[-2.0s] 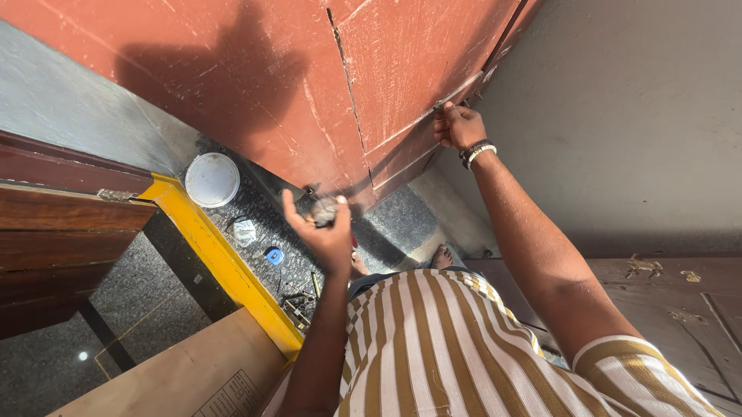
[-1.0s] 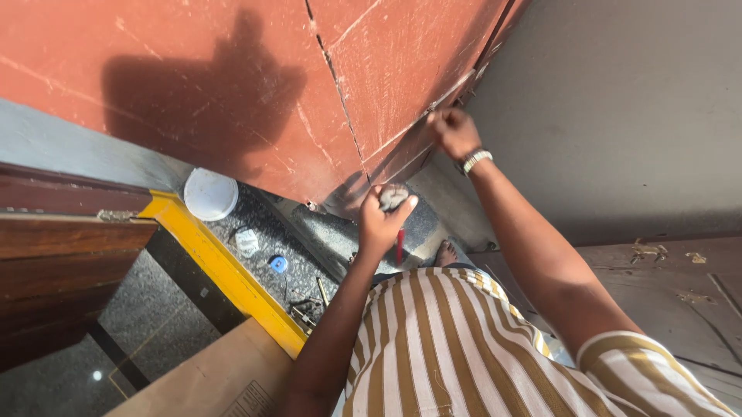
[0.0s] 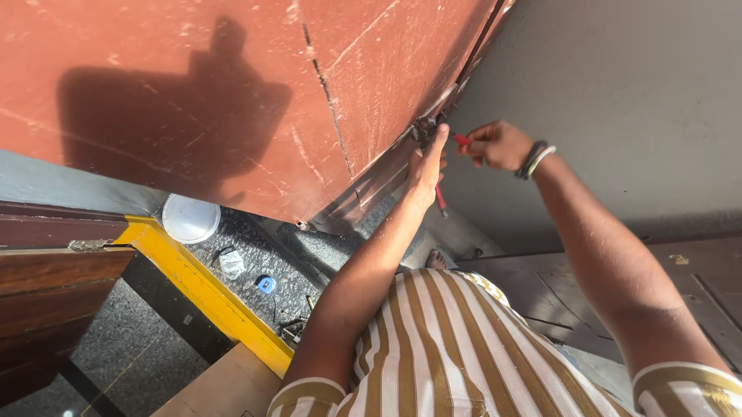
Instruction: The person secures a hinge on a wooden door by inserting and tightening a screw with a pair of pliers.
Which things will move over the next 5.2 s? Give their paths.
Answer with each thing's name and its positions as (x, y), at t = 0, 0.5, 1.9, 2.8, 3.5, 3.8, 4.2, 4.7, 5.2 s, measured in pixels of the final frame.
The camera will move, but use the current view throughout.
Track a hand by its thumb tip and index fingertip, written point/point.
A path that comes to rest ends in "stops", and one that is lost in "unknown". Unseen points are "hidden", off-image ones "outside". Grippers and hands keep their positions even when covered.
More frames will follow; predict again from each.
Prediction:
left hand: (443, 131)/(443, 146) (435, 139)/(434, 145) (440, 131)/(447, 132) (437, 134)/(453, 124) (424, 147)/(449, 136) (441, 129)/(455, 139) (429, 154)/(438, 138) (435, 148)/(443, 131) (428, 157)/(435, 139)
right hand: (465, 149)/(461, 153) (449, 176)/(442, 174) (476, 171)/(490, 147) (456, 201)/(480, 145) (476, 170)/(444, 194) (465, 197)/(486, 172) (475, 166)/(469, 175) (476, 163)/(464, 169) (473, 161)/(439, 188)

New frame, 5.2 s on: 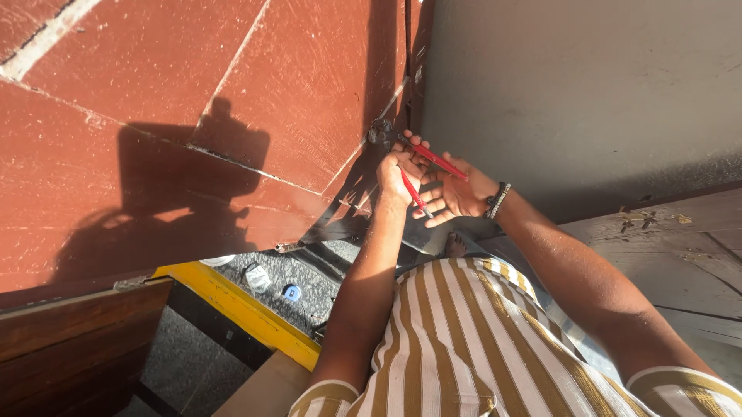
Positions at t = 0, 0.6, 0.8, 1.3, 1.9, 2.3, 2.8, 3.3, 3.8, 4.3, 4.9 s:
left hand: (405, 155)/(407, 135) (405, 154)/(409, 129) (392, 136)/(397, 141) (395, 138)/(397, 145) (406, 136)/(412, 137) (393, 145)/(401, 145) (399, 139)/(407, 133) (399, 135)/(407, 137) (398, 138)/(406, 140) (407, 136)/(412, 141) (385, 149)/(401, 141)
right hand: (444, 151)/(419, 185) (445, 139)/(440, 157) (430, 147)/(432, 168) (426, 166)/(416, 169) (437, 202)/(449, 150) (455, 158)/(416, 196) (425, 191)/(432, 172) (454, 151)/(435, 177) (439, 175)/(422, 174) (436, 187)/(451, 152) (480, 159)/(413, 198)

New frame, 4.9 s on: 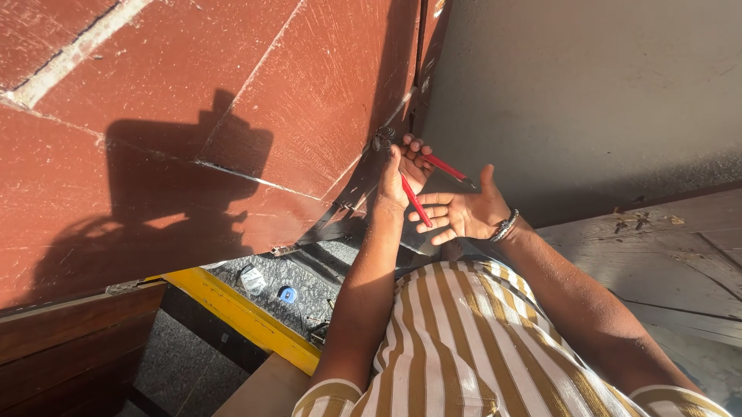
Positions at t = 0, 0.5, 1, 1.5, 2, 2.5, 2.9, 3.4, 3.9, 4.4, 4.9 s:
left hand: (390, 150)/(406, 142) (387, 143)/(415, 140) (399, 148)/(409, 144) (402, 144)/(418, 142) (396, 157)/(410, 149) (413, 135)/(419, 145) (404, 161)/(411, 148) (413, 158)/(421, 139) (407, 174)/(418, 153) (400, 151)/(415, 141) (405, 151)/(406, 142)
right hand: (486, 163)/(416, 200) (421, 210)/(443, 161) (466, 156)/(418, 200) (427, 213)/(442, 155) (459, 168)/(421, 202) (424, 207)/(432, 181) (476, 155)/(428, 196) (463, 161)/(429, 182) (471, 160)/(448, 176) (469, 157)/(451, 175) (463, 155)/(410, 195)

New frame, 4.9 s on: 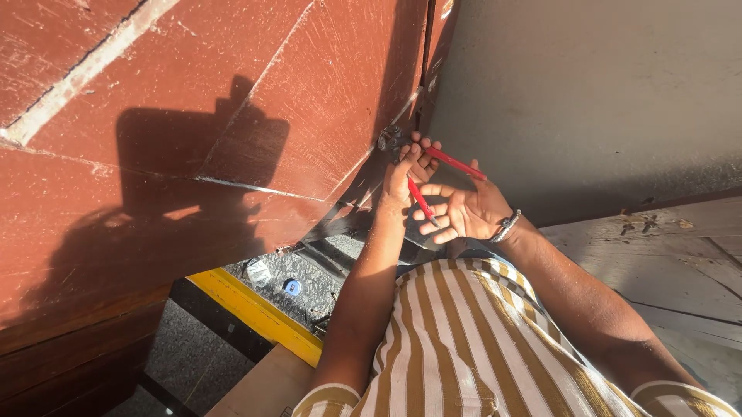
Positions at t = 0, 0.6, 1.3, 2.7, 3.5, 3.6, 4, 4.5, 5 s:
red-handled pliers: (422, 164) (429, 171) (408, 167) (405, 168) (411, 175) (411, 172) (416, 176) (410, 177) (420, 164)
left hand: (415, 148)/(416, 139) (428, 145)/(431, 147) (402, 145)/(406, 140) (395, 140)/(403, 138) (409, 143)/(415, 145) (416, 143)/(419, 147) (423, 151)/(415, 151) (400, 155)/(408, 150) (420, 133)/(426, 137)
right hand: (474, 154)/(419, 193) (439, 204)/(446, 169) (461, 163)/(423, 191) (444, 168)/(431, 183) (418, 219)/(423, 184) (415, 223)/(425, 180) (475, 159)/(435, 197) (449, 180)/(408, 205) (433, 218)/(434, 173)

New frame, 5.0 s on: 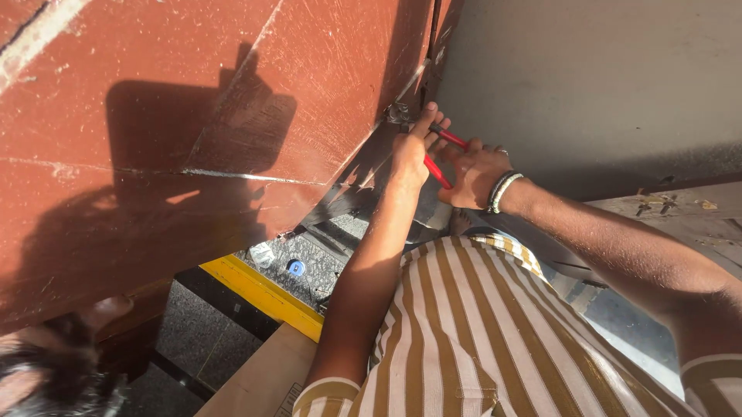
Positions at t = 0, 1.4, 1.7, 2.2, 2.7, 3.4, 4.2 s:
left hand: (429, 108)/(434, 112) (407, 125)/(419, 118) (412, 116)/(423, 111) (408, 117)/(413, 117) (411, 109)/(421, 108) (407, 117)/(423, 109) (399, 119)/(411, 117)
right hand: (444, 197)/(444, 150) (472, 162)/(424, 180) (446, 188)/(442, 147) (475, 139)/(438, 157) (441, 198)/(462, 120) (433, 185)/(448, 149) (480, 130)/(423, 167)

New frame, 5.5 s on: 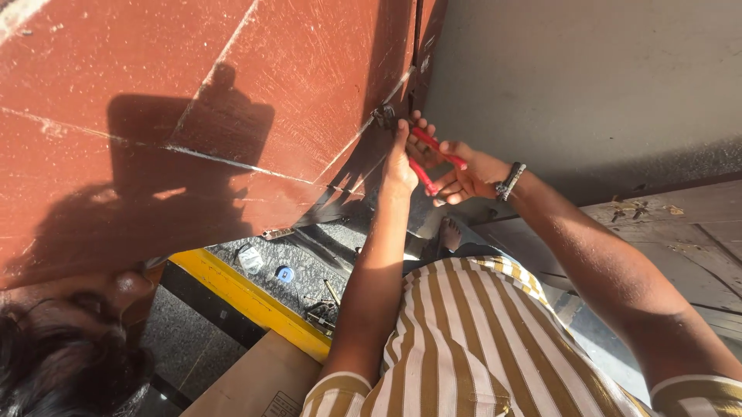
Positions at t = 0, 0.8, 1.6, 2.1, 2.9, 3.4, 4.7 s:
red-handled pliers: (415, 145) (415, 150) (411, 140) (419, 141) (428, 156) (437, 147) (437, 142)
left hand: (398, 124)/(414, 114) (404, 130)/(419, 130) (395, 115)/(410, 107) (404, 117)/(417, 111) (410, 136)/(419, 134) (436, 126)/(442, 126) (436, 140)/(439, 116)
right hand: (441, 142)/(426, 167) (454, 154)/(452, 162) (443, 135)/(443, 145) (445, 151)/(423, 160) (472, 154)/(438, 189) (458, 200)/(468, 141) (483, 136)/(469, 161)

